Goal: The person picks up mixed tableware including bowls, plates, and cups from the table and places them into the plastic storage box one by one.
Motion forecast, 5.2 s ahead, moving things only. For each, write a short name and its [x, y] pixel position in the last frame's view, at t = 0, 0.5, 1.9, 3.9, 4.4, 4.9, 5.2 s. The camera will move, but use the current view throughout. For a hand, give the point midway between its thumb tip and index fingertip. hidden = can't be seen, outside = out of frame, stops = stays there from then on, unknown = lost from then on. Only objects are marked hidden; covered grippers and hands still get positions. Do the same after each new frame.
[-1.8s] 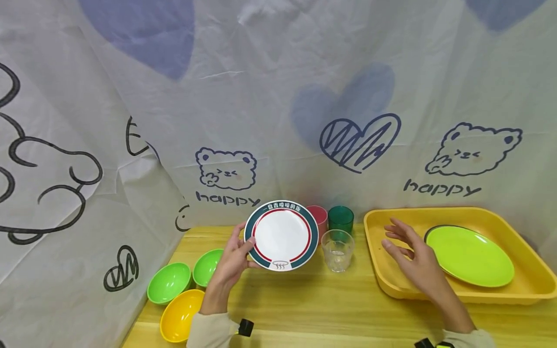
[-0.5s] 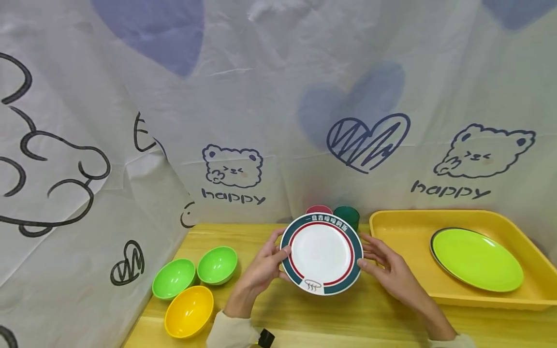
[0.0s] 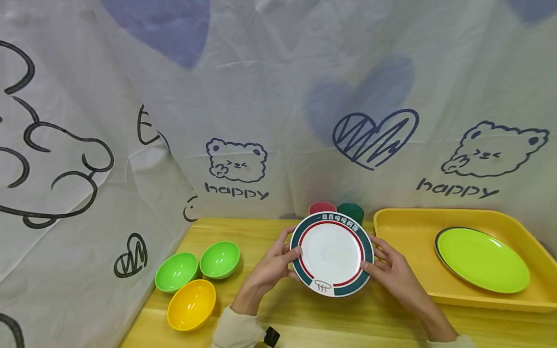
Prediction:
white plate with teal and red rim: [332, 254] [344, 252] [481, 249] hidden hidden [492, 267] [492, 267]
green bowl: [220, 260] [220, 260] [222, 260] [231, 235] [230, 232] [234, 230] [240, 231]
left hand: [299, 234] [304, 239] [231, 238] [222, 232] [221, 232] [224, 228] [227, 226]
right hand: [356, 242] [372, 236] [503, 219] unknown

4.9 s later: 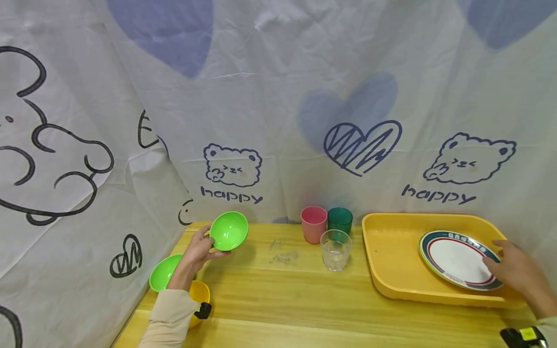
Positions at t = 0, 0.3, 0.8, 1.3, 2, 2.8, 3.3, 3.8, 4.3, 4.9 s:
green bowl: [229, 231] [235, 233] [241, 234] [253, 236] [268, 239] [289, 248] [304, 257] [318, 268] [323, 271] [331, 268]
left hand: [219, 230] [222, 229] [227, 229] [237, 228] [253, 230] [273, 236] [286, 242] [300, 250] [304, 252] [295, 254]

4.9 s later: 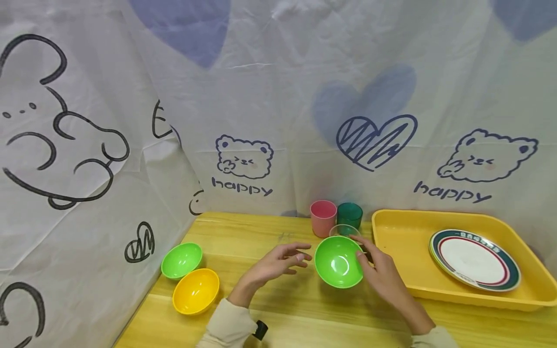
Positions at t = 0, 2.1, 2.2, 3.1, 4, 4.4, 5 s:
green bowl: [339, 262] hidden [402, 227] hidden [402, 228] stops
yellow bowl: [196, 291] [199, 294] [201, 293] [221, 289] [250, 249] [260, 237] [271, 224]
left hand: [303, 247] [219, 277] [219, 277] [227, 267] [241, 236] [248, 228] [258, 220]

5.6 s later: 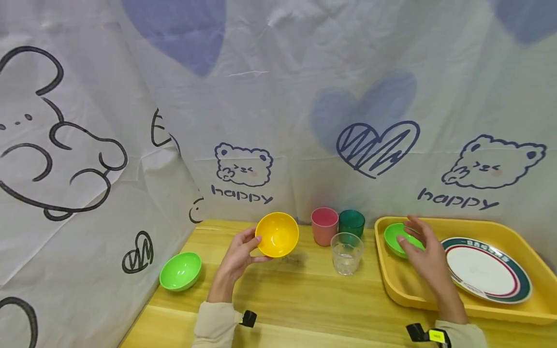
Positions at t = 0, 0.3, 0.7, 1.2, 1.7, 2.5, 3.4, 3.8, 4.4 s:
yellow bowl: [277, 235] [279, 237] [286, 239] [294, 244] [303, 251] [316, 261] [322, 263] [343, 254] [387, 239]
left hand: [263, 228] [266, 230] [272, 233] [280, 237] [287, 241] [300, 246] [300, 249] [258, 240] [208, 245]
right hand: [395, 223] [384, 226] [373, 227] [358, 230] [344, 236] [330, 244] [331, 245] [352, 235] [395, 222]

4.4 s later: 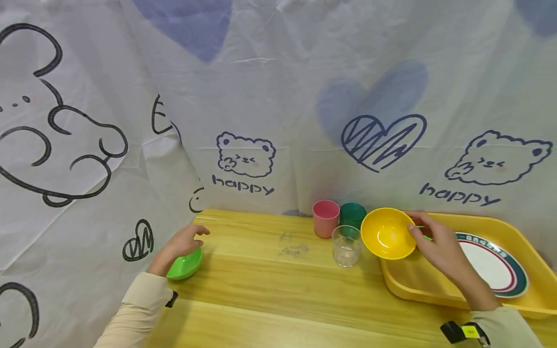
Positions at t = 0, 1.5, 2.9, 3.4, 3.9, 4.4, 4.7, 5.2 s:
yellow bowl: [389, 234] [411, 230] stops
green bowl: [184, 264] [190, 262] [220, 231] [234, 229] [250, 226] [264, 224] [270, 225] [276, 226]
left hand: [209, 236] [185, 249] [212, 227] [221, 223] [236, 222] [249, 219] [254, 219] [259, 221]
right hand: [397, 217] [422, 218] [426, 219] [421, 212] [419, 208] [406, 210] [400, 211] [386, 216]

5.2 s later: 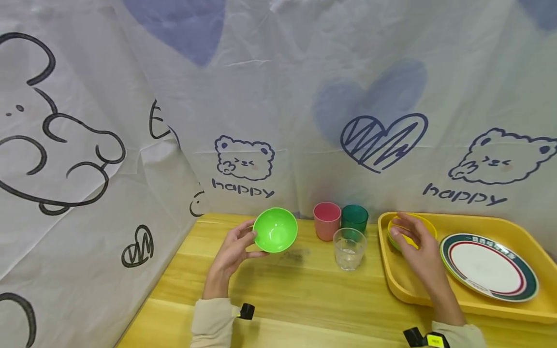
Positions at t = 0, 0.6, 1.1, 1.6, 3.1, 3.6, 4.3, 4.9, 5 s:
green bowl: [275, 230] [290, 237] [300, 243] [313, 251] [350, 245] [399, 219] [417, 222] [413, 229] [413, 229]
left hand: [259, 224] [272, 228] [282, 232] [294, 238] [313, 239] [330, 241] [341, 241] stops
right hand: [388, 218] [371, 223] [354, 229] [337, 238] [360, 227] [410, 207] [429, 211] [426, 221] [426, 223]

